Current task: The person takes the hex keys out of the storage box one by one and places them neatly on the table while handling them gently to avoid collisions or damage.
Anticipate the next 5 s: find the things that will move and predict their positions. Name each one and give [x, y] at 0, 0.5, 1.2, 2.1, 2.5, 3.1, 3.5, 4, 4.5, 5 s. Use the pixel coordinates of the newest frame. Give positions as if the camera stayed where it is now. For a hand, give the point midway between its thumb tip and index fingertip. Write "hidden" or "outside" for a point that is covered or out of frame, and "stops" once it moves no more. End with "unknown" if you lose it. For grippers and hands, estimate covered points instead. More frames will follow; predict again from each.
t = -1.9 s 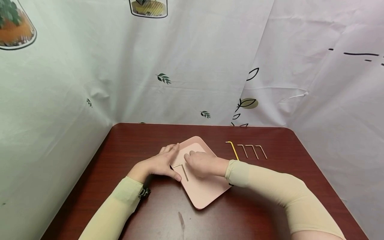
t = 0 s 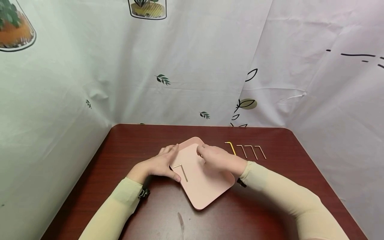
small silver hex key: [201, 155] [205, 155] [211, 152] [215, 153] [218, 153] [221, 153] [224, 153] [227, 153] [230, 153] [235, 152]
right hand: [201, 161] [205, 160] [209, 158] [214, 158] [217, 158] [220, 158] [222, 157] [226, 157] [229, 156] [233, 155]

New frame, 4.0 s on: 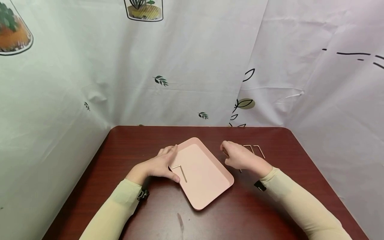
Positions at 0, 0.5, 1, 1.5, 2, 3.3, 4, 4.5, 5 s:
small silver hex key: [226, 153] [229, 153] [234, 152] [237, 153] [242, 152] [249, 152] [255, 150] [260, 149] [264, 149]
right hand: [224, 156] [227, 156] [232, 155] [235, 155] [240, 154] [247, 154] [254, 153] [258, 152] [263, 151]

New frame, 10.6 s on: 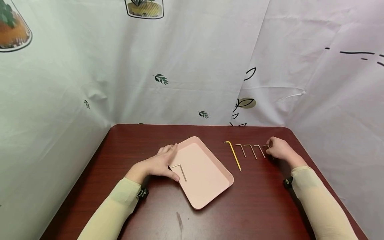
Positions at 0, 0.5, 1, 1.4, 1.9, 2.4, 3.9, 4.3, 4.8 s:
right hand: [268, 149] [269, 149] [270, 150] [270, 149] [269, 148] [267, 144] [252, 145] [247, 146] [241, 147]

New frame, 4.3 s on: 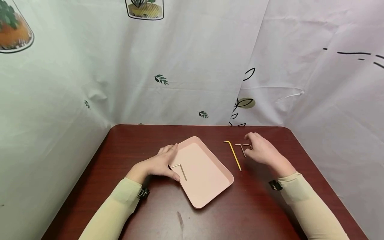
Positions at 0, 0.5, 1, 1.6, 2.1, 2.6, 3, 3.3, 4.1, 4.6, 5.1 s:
right hand: [246, 145] [240, 146] [235, 147] [227, 149] [219, 152] [212, 156] [209, 157] [204, 158] [195, 162] [191, 164] [189, 166]

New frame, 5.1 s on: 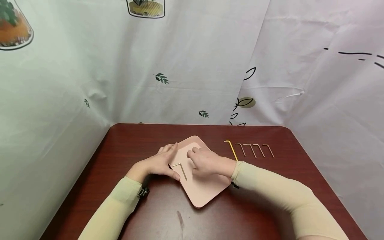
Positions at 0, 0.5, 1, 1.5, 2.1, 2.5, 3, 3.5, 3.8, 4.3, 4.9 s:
right hand: [190, 166] [186, 168] [181, 168] [178, 171] [179, 171] [179, 171] [179, 171] [179, 171] [179, 171] [180, 170] [183, 166]

